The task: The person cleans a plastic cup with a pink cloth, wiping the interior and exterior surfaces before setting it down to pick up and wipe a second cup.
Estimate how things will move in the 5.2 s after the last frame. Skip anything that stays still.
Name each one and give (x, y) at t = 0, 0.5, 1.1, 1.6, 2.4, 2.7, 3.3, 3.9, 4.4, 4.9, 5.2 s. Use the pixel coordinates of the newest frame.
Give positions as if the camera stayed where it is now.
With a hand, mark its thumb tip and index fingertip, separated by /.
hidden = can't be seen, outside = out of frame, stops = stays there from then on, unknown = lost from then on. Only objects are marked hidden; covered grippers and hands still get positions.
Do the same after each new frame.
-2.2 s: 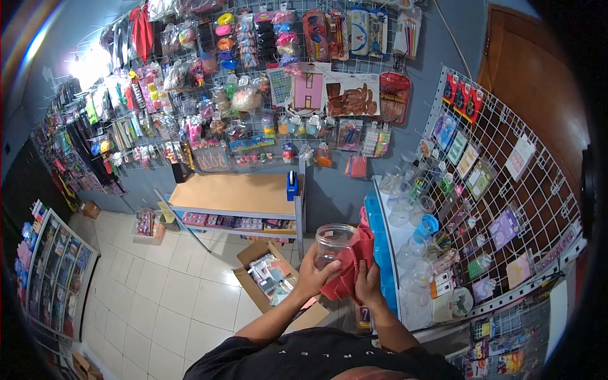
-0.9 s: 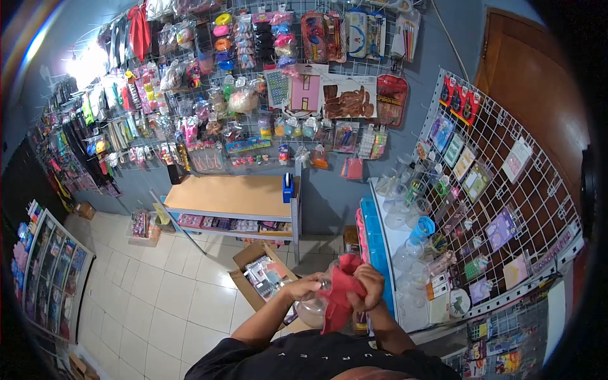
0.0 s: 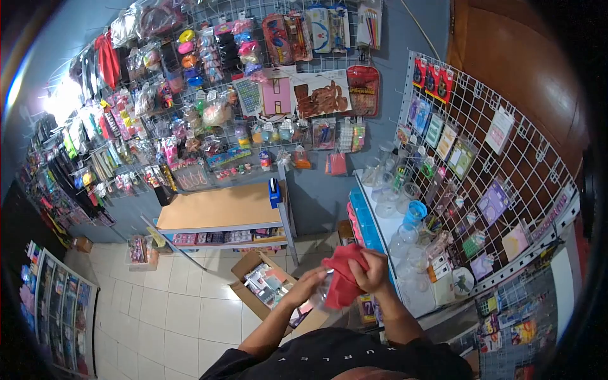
pink cloth: (345, 274) (333, 277) (343, 265) (332, 261) (342, 247) (321, 257) (320, 262) (329, 275) (348, 261) (330, 262) (309, 285)
clear plastic cup: (327, 290) (323, 281) (333, 274) (325, 260) (321, 246) (309, 240) (308, 241) (305, 239) (318, 240) (323, 270) (304, 288)
left hand: (325, 276)/(329, 264) (332, 295)/(335, 266) (341, 290)/(332, 256) (333, 268)/(323, 244) (309, 257)/(311, 234) (293, 245)/(303, 232) (310, 254)/(314, 240) (294, 247)/(313, 235) (332, 252)/(310, 235) (328, 290)/(318, 251) (312, 306)/(314, 269)
right hand: (350, 262)/(357, 263) (336, 271)/(351, 272) (352, 256)/(355, 254) (331, 269)/(347, 232) (352, 241)/(346, 228) (329, 269)/(329, 245) (327, 271)/(334, 241) (325, 283)/(327, 265) (349, 264)/(352, 250) (327, 278)/(339, 269) (310, 287)/(329, 288)

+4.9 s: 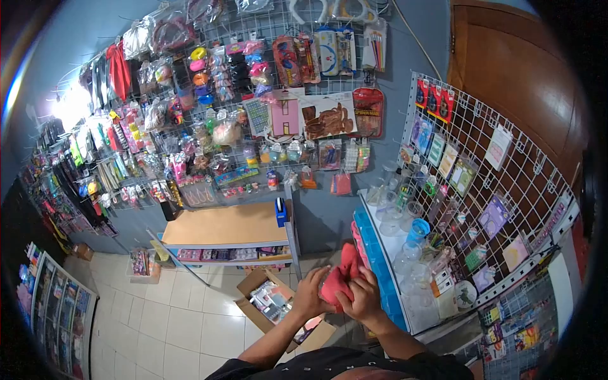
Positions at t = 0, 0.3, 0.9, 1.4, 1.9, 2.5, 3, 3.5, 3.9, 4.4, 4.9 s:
pink cloth: (340, 278) (321, 300) (306, 303) (291, 328) (298, 315) (293, 301) (304, 293) (336, 298) (368, 307) (400, 288) (408, 281)
clear plastic cup: (333, 286) (316, 303) (305, 310) (278, 331) (291, 323) (289, 287) (294, 290) (319, 280) (360, 244) (392, 228) (398, 235)
left hand: (338, 305)/(329, 268) (323, 321)/(324, 286) (310, 323)/(304, 290) (267, 327)/(295, 312) (294, 332)/(299, 296) (273, 294)/(289, 281) (285, 297)/(298, 286) (308, 281)/(316, 275) (367, 248)/(351, 233) (399, 234)/(388, 220) (402, 244)/(392, 225)
right hand: (337, 293)/(348, 285) (322, 302)/(340, 303) (308, 294)/(319, 298) (298, 329)/(303, 319) (298, 311)/(310, 310) (296, 312)/(303, 289) (305, 295)/(311, 274) (336, 306)/(344, 288) (368, 311)/(371, 297) (401, 291)/(401, 281) (409, 285)/(409, 274)

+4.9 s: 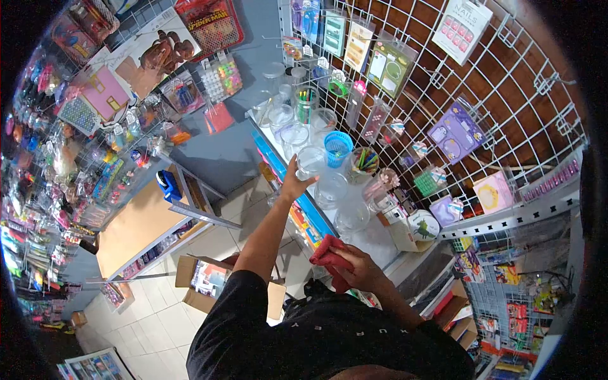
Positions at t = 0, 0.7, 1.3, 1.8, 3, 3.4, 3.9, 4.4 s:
pink cloth: (333, 259) (334, 254) (318, 250) (214, 310) (198, 347) (198, 352) (189, 363) (186, 353)
clear plastic cup: (295, 139) (291, 139) (243, 211) (221, 270) (192, 304) (188, 290) (202, 303) (182, 291)
left hand: (317, 179)/(295, 155) (293, 151)/(289, 142) (230, 221)/(217, 214) (205, 287)/(194, 265) (166, 343)/(150, 312) (162, 334)/(156, 308) (181, 348)/(184, 318) (161, 332)/(160, 310)
right hand: (335, 266)/(332, 246) (338, 261)/(335, 239) (323, 251)/(319, 235) (223, 322)/(205, 291) (195, 351)/(189, 331) (195, 361)/(187, 333) (196, 365)/(174, 350) (202, 366)/(177, 355)

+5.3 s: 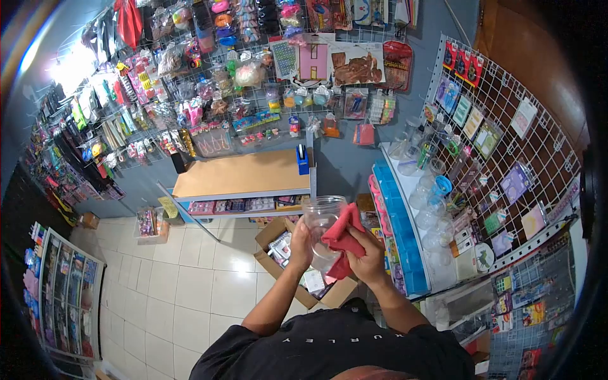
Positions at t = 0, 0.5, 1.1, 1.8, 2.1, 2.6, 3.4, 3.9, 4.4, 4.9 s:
pink cloth: (345, 239) (359, 227) (352, 247) (389, 253) (404, 258) (439, 224) (411, 228) stops
clear plastic cup: (326, 228) (333, 231) (341, 244) (373, 247) (380, 266) (390, 258) (398, 229) (398, 215) (386, 222) (395, 216)
left hand: (302, 225)/(316, 214) (334, 236)/(322, 214) (351, 263)/(340, 221) (378, 264)/(380, 224) (386, 267)/(395, 234) (374, 251)/(394, 236) (395, 232)/(383, 209) (378, 216)/(375, 207) (382, 222)/(375, 208) (405, 227)/(389, 206)
right hand: (347, 245)/(350, 226) (358, 240)/(368, 212) (345, 254)/(363, 243) (390, 254)/(406, 251) (412, 260)/(418, 253) (467, 222)/(453, 205) (415, 223)/(408, 214) (415, 238)/(416, 210) (415, 224)/(416, 216) (409, 237)/(417, 202)

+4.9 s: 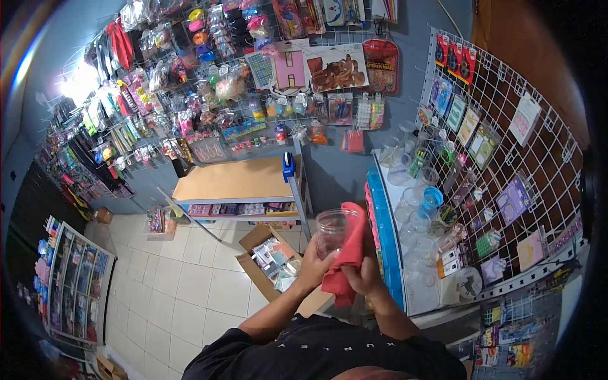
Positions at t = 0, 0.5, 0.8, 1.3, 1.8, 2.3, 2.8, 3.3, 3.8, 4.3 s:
pink cloth: (348, 255) (369, 256) (382, 245) (350, 270) (344, 277) (348, 293) (374, 253) (302, 259) (322, 266) (331, 263)
clear plastic cup: (333, 237) (343, 258) (332, 257) (341, 256) (335, 274) (317, 303) (291, 246) (286, 226) (308, 256) (325, 239)
left hand: (341, 251)/(331, 226) (343, 273)/(339, 237) (337, 265)/(329, 240) (345, 277)/(337, 237) (342, 288)/(344, 250) (308, 286)/(329, 278) (279, 244)/(292, 230) (278, 224)/(286, 212) (282, 250)/(325, 238) (312, 245)/(320, 226)
right hand: (338, 264)/(356, 226) (382, 247)/(371, 236) (399, 240)/(394, 229) (351, 264)/(359, 257) (347, 271)/(362, 270) (360, 288)/(352, 275) (375, 251)/(369, 229) (299, 261)/(312, 244) (315, 280)/(349, 247) (328, 270)/(344, 244)

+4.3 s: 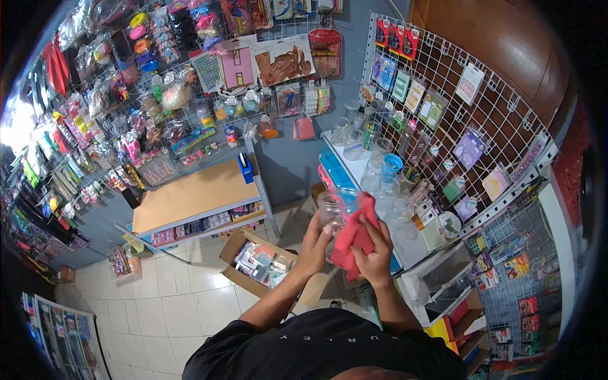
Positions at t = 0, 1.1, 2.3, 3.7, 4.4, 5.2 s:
pink cloth: (355, 237) (352, 243) (310, 258) (349, 219) (314, 263) (303, 254)
clear plastic cup: (338, 218) (324, 247) (301, 256) (303, 253) (302, 266) (289, 239)
left hand: (330, 228)/(327, 209) (314, 259)/(321, 221) (317, 270)/(292, 231) (310, 274)/(288, 240) (318, 281)/(296, 238) (274, 247)/(273, 229)
right hand: (353, 244)/(363, 216) (347, 234)/(345, 213) (307, 258)/(318, 244) (380, 205)/(357, 194) (311, 263)/(328, 251) (297, 268)/(308, 220)

